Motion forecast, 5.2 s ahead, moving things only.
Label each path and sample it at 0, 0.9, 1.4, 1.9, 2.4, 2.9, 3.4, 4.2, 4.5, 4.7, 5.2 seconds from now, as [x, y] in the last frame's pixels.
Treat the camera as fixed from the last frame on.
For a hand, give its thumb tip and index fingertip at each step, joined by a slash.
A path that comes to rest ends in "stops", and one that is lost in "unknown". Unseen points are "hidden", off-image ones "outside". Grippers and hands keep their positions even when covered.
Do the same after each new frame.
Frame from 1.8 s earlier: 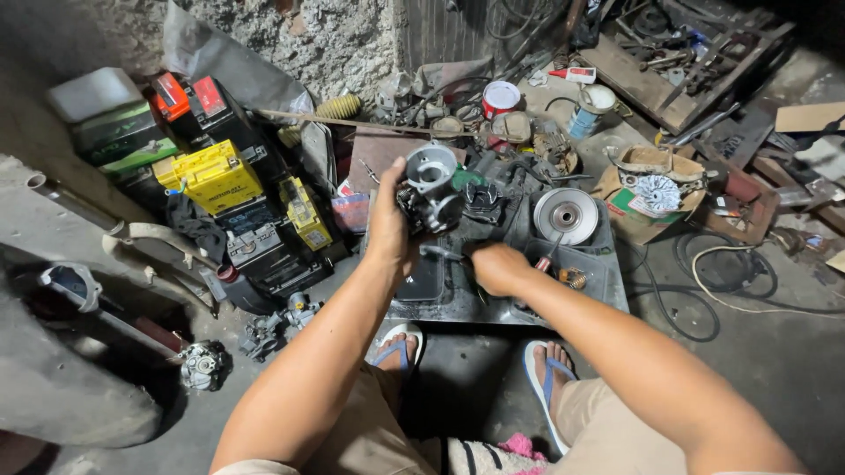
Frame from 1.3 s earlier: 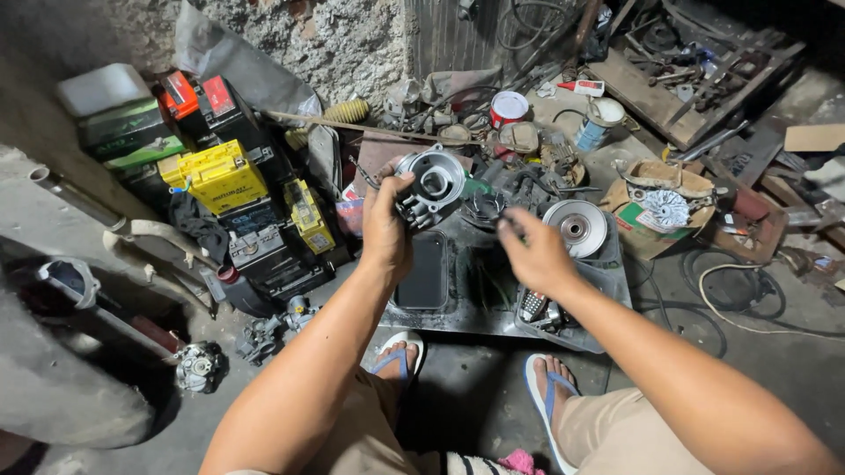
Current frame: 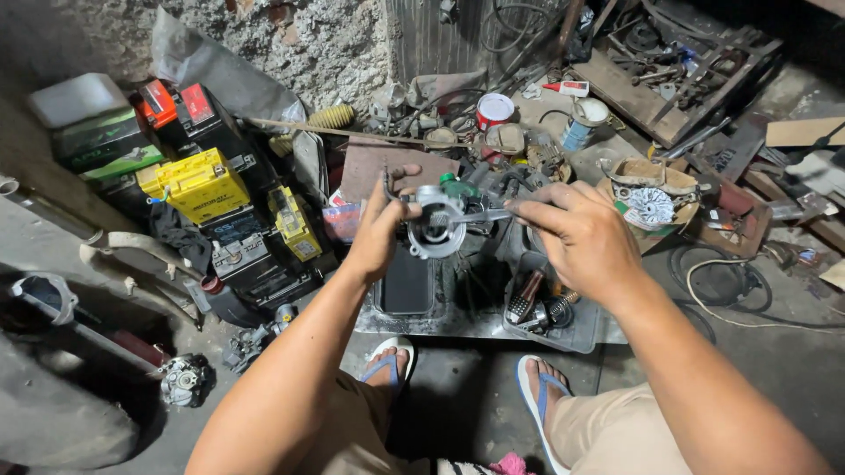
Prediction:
silver metal carburetor: [434, 222] [417, 182] [441, 265] [418, 173] [435, 225] [437, 222] [408, 175] [422, 178] [432, 181] [440, 189] [444, 183]
gray and green toothbrush: [491, 215] [486, 209] [487, 247] [489, 208] [490, 217] [499, 222] [479, 209] [492, 224] [495, 212] [488, 221] [508, 214]
left hand: [421, 209]/[417, 167] [403, 204]/[364, 177] [450, 233]/[459, 191] [390, 180]/[338, 144] [431, 189]/[424, 152] [424, 185]/[426, 171] [391, 167]/[347, 134] [451, 204]/[381, 134] [467, 217]/[397, 135] [472, 227]/[394, 140] [473, 231]/[397, 133]
right hand: [524, 217]/[521, 218] [506, 239]/[505, 231] [534, 236]/[521, 239] [506, 245]/[505, 235] [531, 216]/[524, 218] [531, 225]/[523, 226] [498, 244]/[500, 233] [503, 239]/[507, 224] [505, 224]/[517, 221] [499, 234]/[504, 233] [509, 222]/[517, 217]

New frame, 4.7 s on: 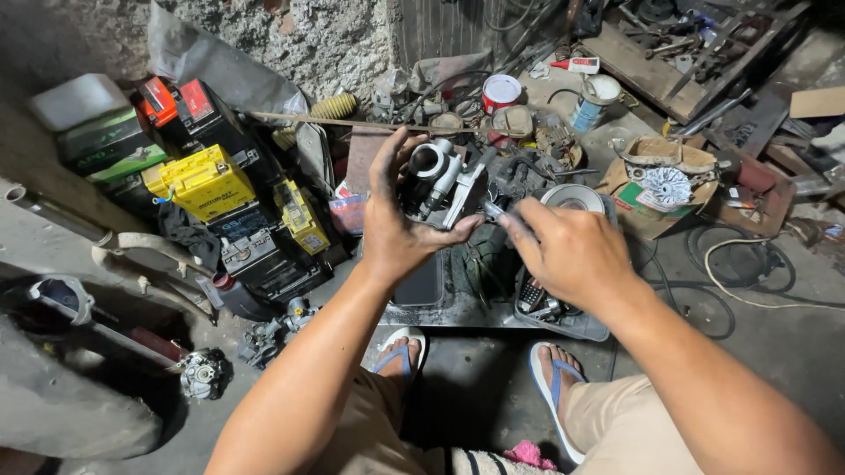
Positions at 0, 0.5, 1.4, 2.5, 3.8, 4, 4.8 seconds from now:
silver metal carburetor: [445, 179] [449, 174] [445, 171] [429, 176] [428, 173] [441, 173] [437, 179]
gray and green toothbrush: [496, 211] [517, 202] [511, 198] [511, 216] [520, 188] [521, 180] [508, 189]
left hand: [479, 218]/[395, 130] [481, 223]/[398, 123] [431, 194]/[421, 165] [450, 194]/[405, 160] [448, 195]/[402, 170] [446, 203]/[409, 174] [442, 197]/[408, 173]
right hand: [508, 224]/[514, 222] [518, 212]/[526, 205] [522, 204]/[530, 209] [509, 232]/[507, 234] [526, 212]/[539, 197] [539, 204]/[543, 190] [523, 213]/[532, 200]

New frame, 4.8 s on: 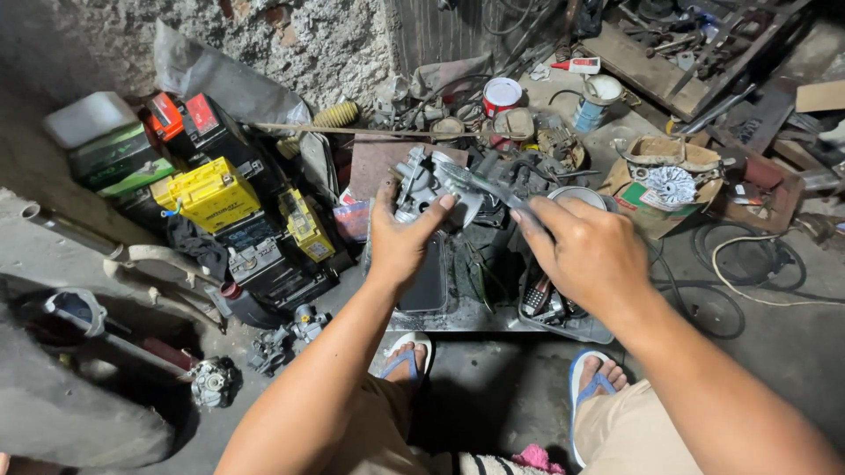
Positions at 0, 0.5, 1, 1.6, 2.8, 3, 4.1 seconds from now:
silver metal carburetor: [434, 189] [434, 193] [451, 218] [448, 214] [449, 224] [450, 219] [453, 200]
gray and green toothbrush: [504, 197] [510, 172] [529, 181] [526, 181] [538, 172] [540, 175] [529, 195]
left hand: [440, 206]/[407, 183] [429, 195]/[418, 189] [425, 195]/[440, 200] [423, 191]/[436, 187] [446, 225]/[423, 166] [451, 226]/[419, 161] [477, 236]/[417, 155]
right hand: [520, 220]/[528, 207] [544, 189]/[542, 181] [547, 178]/[550, 182] [540, 182]/[547, 184] [558, 174]/[559, 181] [555, 174]/[559, 178] [554, 199]/[567, 184]

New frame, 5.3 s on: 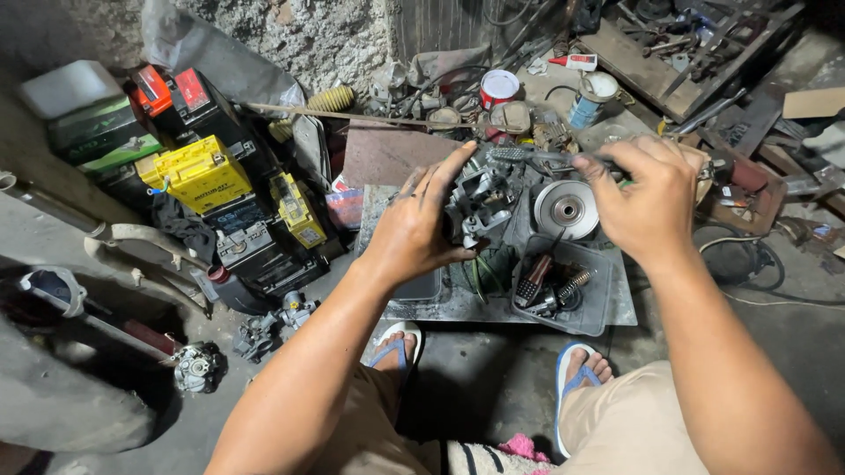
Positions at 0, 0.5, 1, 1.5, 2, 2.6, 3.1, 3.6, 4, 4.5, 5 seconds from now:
silver metal carburetor: [475, 198] [476, 196] [468, 188] [456, 185] [455, 182] [452, 185] [447, 183] [452, 185] [456, 187] [463, 186] [476, 201]
left hand: [471, 264]/[460, 149] [478, 258]/[464, 143] [483, 240]/[440, 142] [483, 225]/[419, 129] [481, 219]/[410, 123] [478, 219]/[405, 125] [472, 208]/[393, 119] [472, 211]/[399, 125] [481, 220]/[410, 130] [476, 239]/[422, 142] [478, 256]/[457, 152]
right hand: [576, 161]/[594, 156] [559, 168]/[568, 171] [582, 151]/[592, 161] [575, 158]/[592, 165] [569, 159]/[583, 174] [559, 167]/[589, 165] [574, 162]/[610, 153] [565, 166]/[587, 164] [561, 170]/[591, 166] [556, 179]/[586, 176] [553, 177]/[585, 163]

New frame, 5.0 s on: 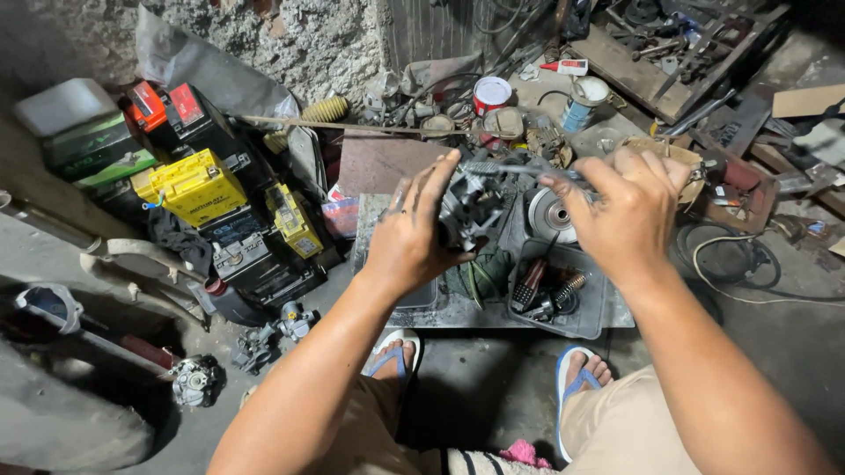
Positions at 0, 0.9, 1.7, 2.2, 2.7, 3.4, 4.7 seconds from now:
silver metal carburetor: [467, 208] [473, 209] [468, 197] [484, 205] [478, 223] [415, 173] [403, 167]
gray and green toothbrush: [531, 172] [530, 172] [524, 160] [516, 180] [500, 220] [469, 261] [472, 189]
left hand: [471, 262]/[446, 161] [472, 262]/[448, 158] [475, 254]/[426, 149] [493, 251]/[473, 165] [453, 223]/[445, 206] [410, 175]/[406, 179] [403, 173]/[384, 180]
right hand: [542, 182]/[574, 168] [540, 181]/[570, 176] [493, 221]/[524, 207] [492, 205]/[505, 189] [485, 226]/[492, 186] [482, 273]/[486, 268] [495, 202]/[507, 196]

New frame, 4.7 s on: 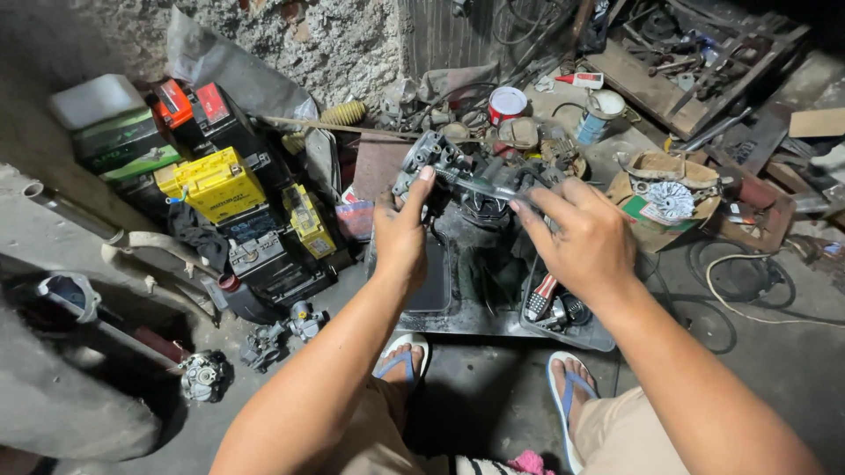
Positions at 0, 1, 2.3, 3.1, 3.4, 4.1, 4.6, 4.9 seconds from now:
silver metal carburetor: [428, 169] [443, 177] [470, 189] [476, 191] [456, 187] [462, 183] [459, 181] [448, 173]
gray and green toothbrush: [496, 193] [520, 200] [552, 183] [556, 173] [563, 172] [545, 199] [547, 196] [538, 196]
left hand: [429, 175]/[406, 181] [447, 185]/[415, 188] [449, 190]/[437, 205] [448, 191]/[440, 202] [422, 163]/[450, 179] [448, 188]/[434, 190] [440, 188]/[419, 188] [434, 179]/[411, 181]
right hand: [519, 207]/[531, 201] [540, 215]/[549, 207] [574, 195]/[577, 199] [579, 195]/[582, 194] [588, 193]/[591, 198] [567, 218]/[581, 217] [567, 209]/[581, 207] [557, 215]/[571, 214]

